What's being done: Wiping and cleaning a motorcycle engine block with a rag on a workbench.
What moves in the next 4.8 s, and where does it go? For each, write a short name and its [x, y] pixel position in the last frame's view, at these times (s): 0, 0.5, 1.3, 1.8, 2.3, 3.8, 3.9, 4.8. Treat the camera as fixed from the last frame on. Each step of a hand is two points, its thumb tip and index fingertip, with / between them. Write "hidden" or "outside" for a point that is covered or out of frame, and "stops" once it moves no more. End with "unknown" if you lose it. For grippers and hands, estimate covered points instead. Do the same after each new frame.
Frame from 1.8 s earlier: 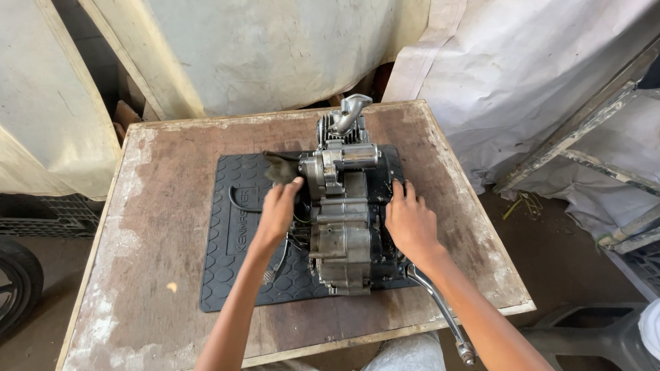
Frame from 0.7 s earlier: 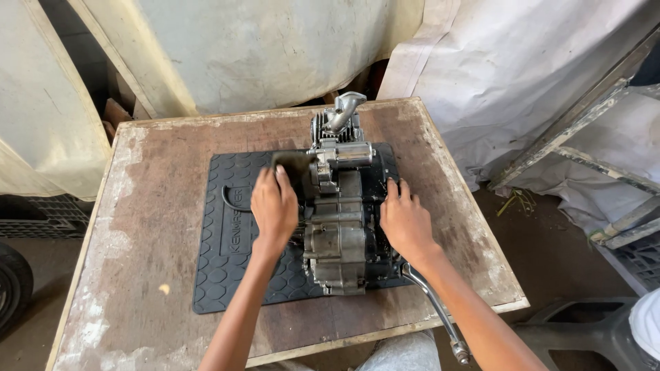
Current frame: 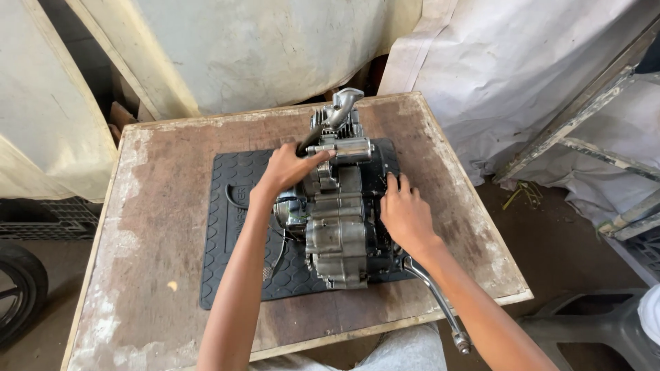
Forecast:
dark olive rag: [307, 142] [310, 151] [305, 152] [302, 137] [307, 156] [321, 143] [321, 140] [294, 197]
left hand: [336, 158]/[317, 159] [335, 165]/[307, 146] [332, 174]/[302, 153] [332, 161]/[307, 151] [334, 199]/[299, 160] [329, 160]/[308, 125] [319, 159]/[311, 126] [301, 198]/[305, 191]

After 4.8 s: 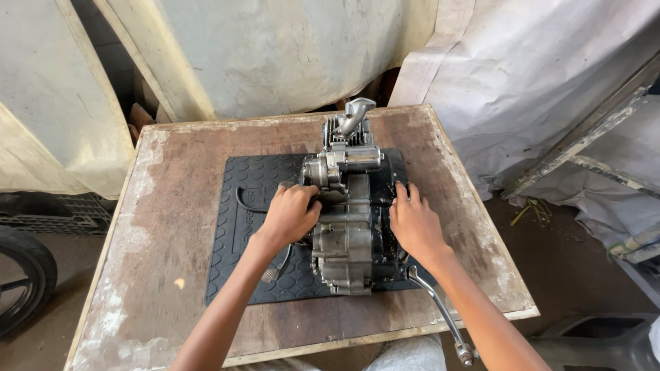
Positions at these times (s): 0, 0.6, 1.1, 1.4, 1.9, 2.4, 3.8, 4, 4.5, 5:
dark olive rag: [306, 201] [349, 165] [345, 153] [331, 150] [359, 152] [361, 181] [367, 194] [376, 190] [363, 194] [348, 202]
left hand: [313, 202]/[317, 195] [351, 146]/[344, 136] [312, 142]/[325, 145] [304, 150]/[320, 146] [306, 152]/[317, 153] [306, 151]/[303, 144] [306, 153]/[316, 157] [310, 155]/[317, 158] [308, 154]/[317, 158] [307, 154]/[312, 151]
right hand: [398, 204]/[400, 187] [398, 201]/[401, 183] [340, 183]/[337, 154] [335, 147]/[346, 137] [369, 151]/[364, 140] [368, 189]/[365, 179] [383, 193]/[379, 187] [386, 194]/[381, 185] [370, 197]/[369, 185] [363, 210]/[350, 198]

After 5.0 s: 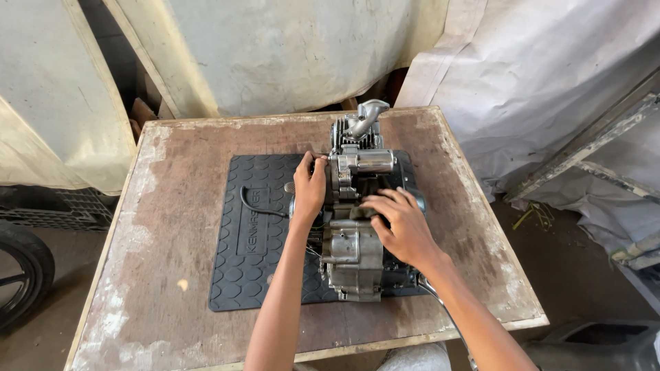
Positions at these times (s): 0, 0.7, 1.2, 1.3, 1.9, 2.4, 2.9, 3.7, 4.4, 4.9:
dark olive rag: [361, 209] [360, 205] [353, 208] [365, 202] [364, 205] [358, 204] [389, 210] [372, 208] [387, 205] [371, 207]
right hand: [377, 217]/[363, 205] [374, 207]/[367, 200] [367, 214]/[361, 207] [382, 203]/[375, 199] [361, 226]/[354, 214] [347, 229]/[341, 224] [381, 217]/[377, 216] [361, 231]/[355, 221] [372, 229]/[372, 232] [368, 234]/[356, 218]

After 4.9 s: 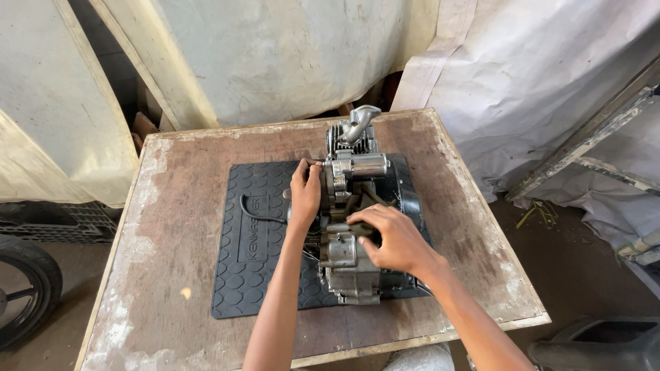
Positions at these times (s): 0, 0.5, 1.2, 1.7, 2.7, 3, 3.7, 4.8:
dark olive rag: [365, 211] [372, 230] [366, 232] [361, 231] [369, 224] [372, 225] [377, 230] [359, 226]
left hand: [313, 164]/[322, 171] [319, 164]/[326, 171] [320, 165]/[324, 170] [314, 162]/[322, 165] [359, 198]/[365, 189] [362, 208]/[368, 198] [374, 195]/[380, 185] [352, 181]/[358, 173]
right hand: [363, 238]/[351, 222] [386, 188]/[374, 179] [392, 206]/[393, 192] [373, 212]/[379, 196] [389, 190]/[388, 186] [390, 195]/[391, 202] [386, 195]/[387, 188] [389, 190]/[388, 186]

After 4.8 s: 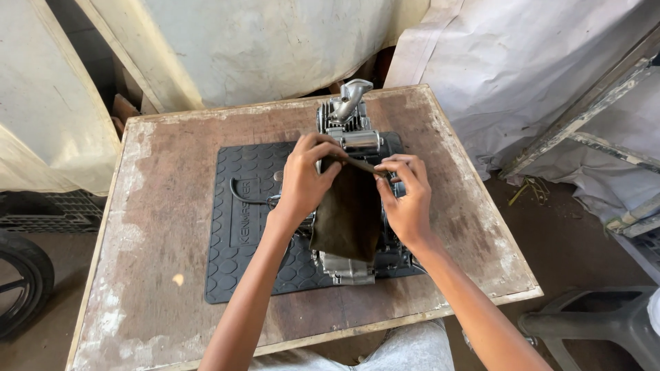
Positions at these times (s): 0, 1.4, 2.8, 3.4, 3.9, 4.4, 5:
dark olive rag: [348, 211] [339, 213] [331, 211] [334, 211] [335, 199] [337, 200] [371, 185]
left hand: [339, 164]/[345, 156] [319, 219]/[324, 214] [324, 172]/[316, 173] [323, 176]/[318, 175] [320, 179]/[303, 156] [320, 193]/[312, 163] [355, 202]/[346, 175]
right hand: [377, 174]/[377, 169] [354, 224]/[360, 227] [342, 240]/[335, 232] [359, 197]/[350, 193] [372, 189]/[361, 177] [358, 194]/[362, 171] [395, 169]/[403, 152]

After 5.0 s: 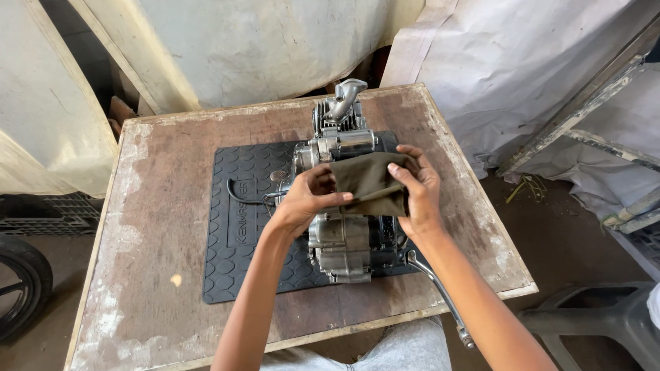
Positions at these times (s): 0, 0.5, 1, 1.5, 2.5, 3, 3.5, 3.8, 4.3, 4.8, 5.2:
dark olive rag: [368, 183] [352, 176] [350, 178] [353, 178] [359, 188] [359, 187] [340, 197] [339, 198] [331, 199] [379, 177] [339, 198]
left hand: [352, 201]/[343, 174] [326, 162]/[326, 156] [343, 186]/[331, 151] [335, 186]/[328, 161] [335, 175]/[339, 149] [335, 184]/[344, 162] [315, 165]/[322, 159] [315, 137]/[312, 136] [310, 143]/[312, 154] stops
right hand: [391, 167]/[399, 150] [379, 173]/[371, 168] [378, 170]/[370, 181] [377, 178]/[372, 168] [375, 180]/[381, 149] [383, 188]/[374, 163] [332, 221]/[320, 207] [355, 207]/[334, 200] [339, 218]/[316, 210] [397, 179]/[383, 173] [354, 207]/[340, 206]

